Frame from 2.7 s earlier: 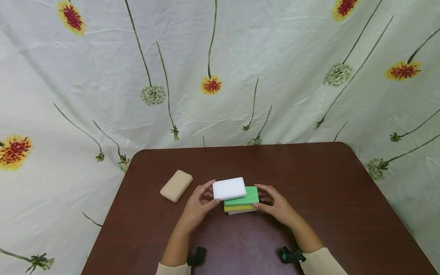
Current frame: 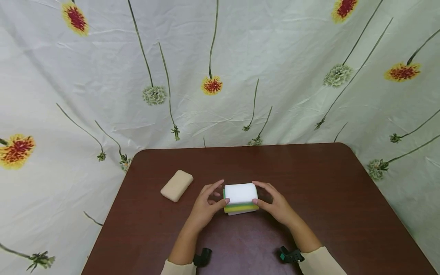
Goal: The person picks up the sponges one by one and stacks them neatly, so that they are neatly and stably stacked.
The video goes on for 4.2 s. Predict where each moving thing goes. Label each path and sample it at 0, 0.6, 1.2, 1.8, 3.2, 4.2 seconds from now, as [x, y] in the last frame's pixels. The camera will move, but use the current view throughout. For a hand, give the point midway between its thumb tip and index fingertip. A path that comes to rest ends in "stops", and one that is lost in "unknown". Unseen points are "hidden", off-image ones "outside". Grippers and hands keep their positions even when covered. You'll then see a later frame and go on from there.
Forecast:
left hand: [218, 190] [193, 182] [176, 185] [165, 190] [161, 192] [160, 192]

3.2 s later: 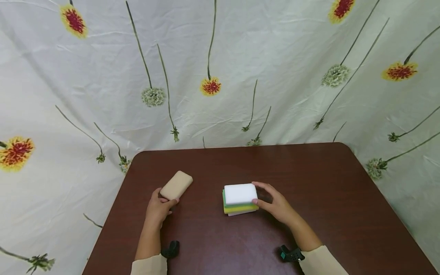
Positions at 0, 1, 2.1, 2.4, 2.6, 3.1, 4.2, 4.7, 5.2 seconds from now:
beige sponge: [176, 186] [176, 188] [185, 180] [189, 178] [192, 178] [206, 181] [235, 188] [240, 188] [240, 188]
left hand: [161, 194] [159, 193] [165, 185] [168, 184] [172, 183] [185, 185] [212, 188] [218, 189] [218, 188]

